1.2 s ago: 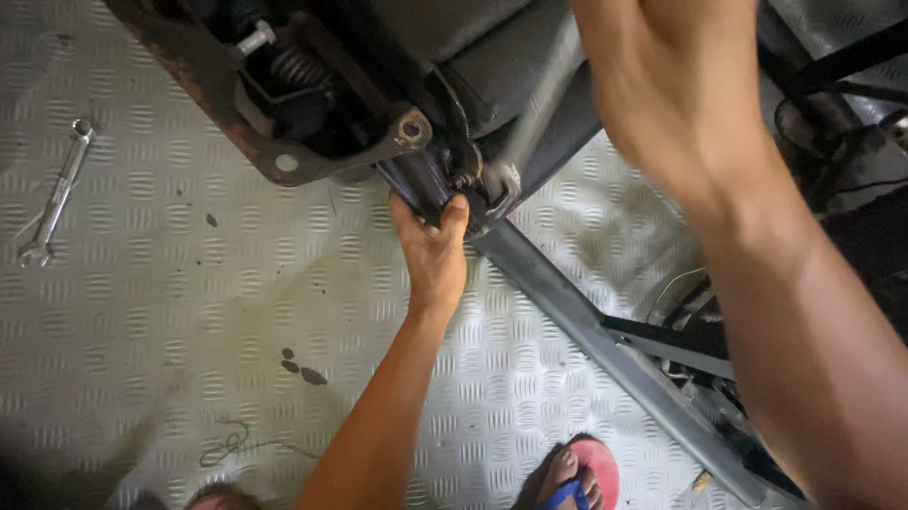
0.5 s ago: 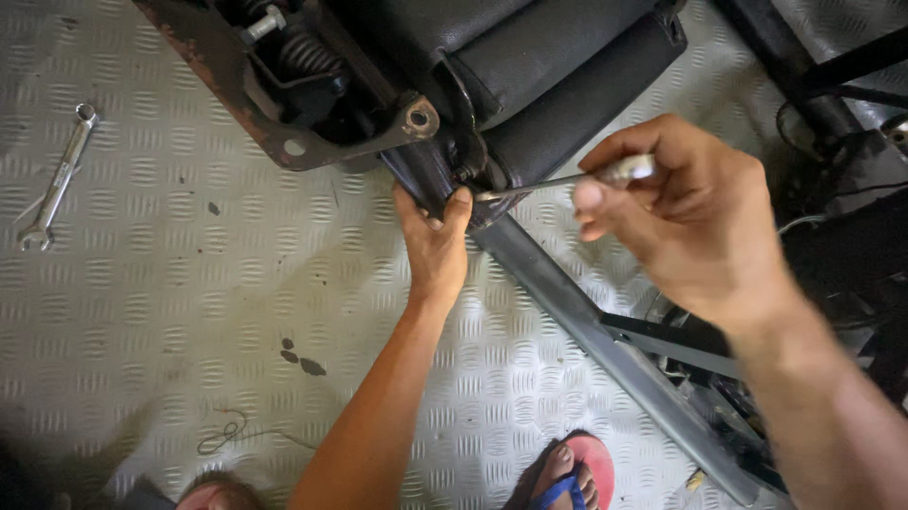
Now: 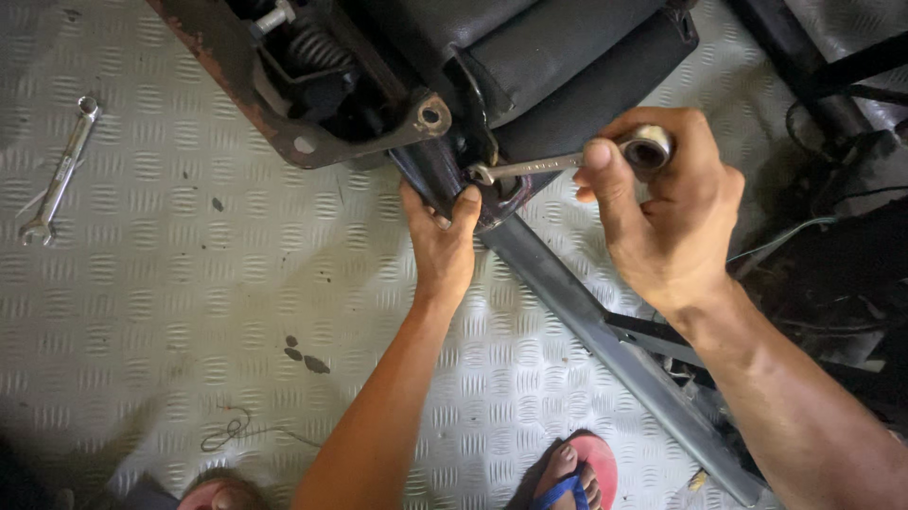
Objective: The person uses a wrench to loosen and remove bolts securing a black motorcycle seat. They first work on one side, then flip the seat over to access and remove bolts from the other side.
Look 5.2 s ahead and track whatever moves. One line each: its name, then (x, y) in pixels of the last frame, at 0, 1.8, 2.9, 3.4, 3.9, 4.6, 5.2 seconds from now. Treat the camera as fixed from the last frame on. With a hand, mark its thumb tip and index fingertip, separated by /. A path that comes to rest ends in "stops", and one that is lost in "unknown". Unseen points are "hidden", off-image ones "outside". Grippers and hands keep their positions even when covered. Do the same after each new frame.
silver combination wrench: (565, 163) hidden (549, 145) (536, 106) (522, 66) (563, 175) (555, 180)

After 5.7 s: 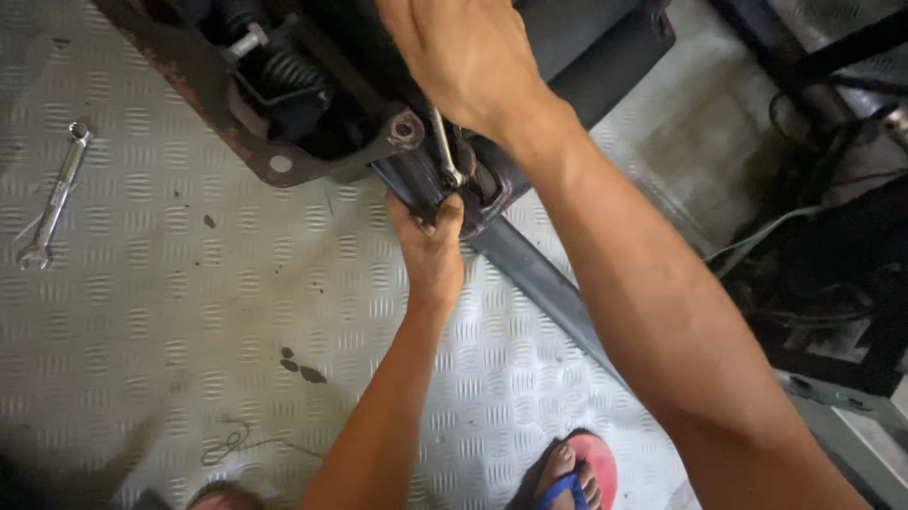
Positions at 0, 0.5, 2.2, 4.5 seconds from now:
silver combination wrench: (529, 152) (525, 117) (478, 76) hidden

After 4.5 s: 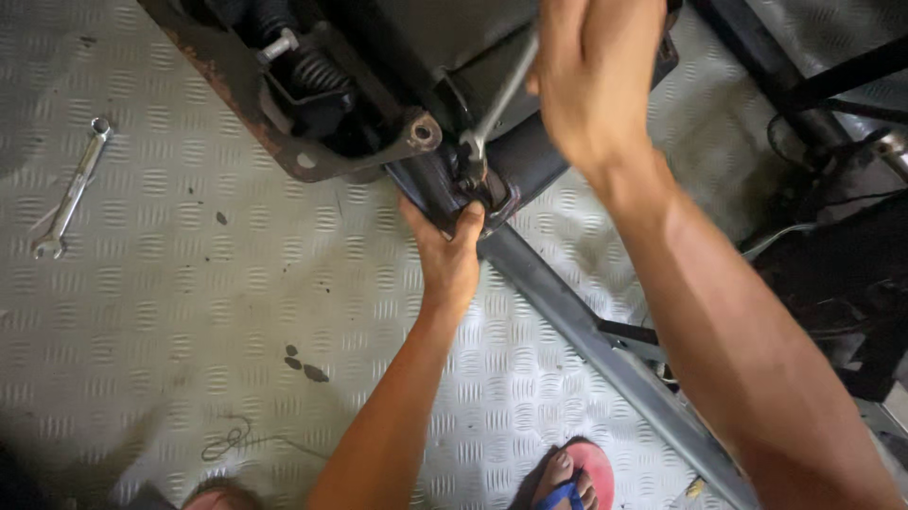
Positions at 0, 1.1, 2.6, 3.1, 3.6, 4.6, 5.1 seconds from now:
silver combination wrench: hidden (517, 171) (549, 191) (483, 122) (509, 105) (550, 185) (509, 143)

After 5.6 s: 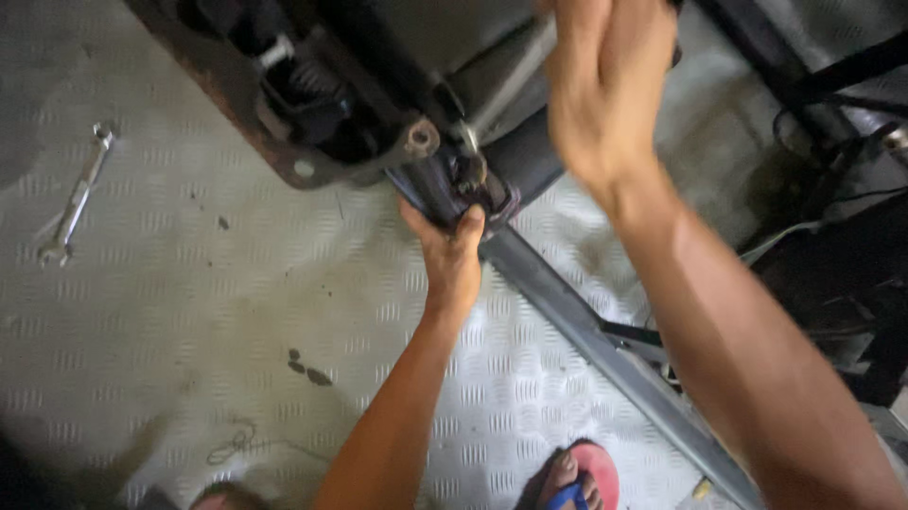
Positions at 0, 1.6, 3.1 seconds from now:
silver combination wrench: (522, 71) (506, 91) (518, 175)
right hand: outside/(563, 6) outside/(506, 9) (539, 147)/(537, 154)

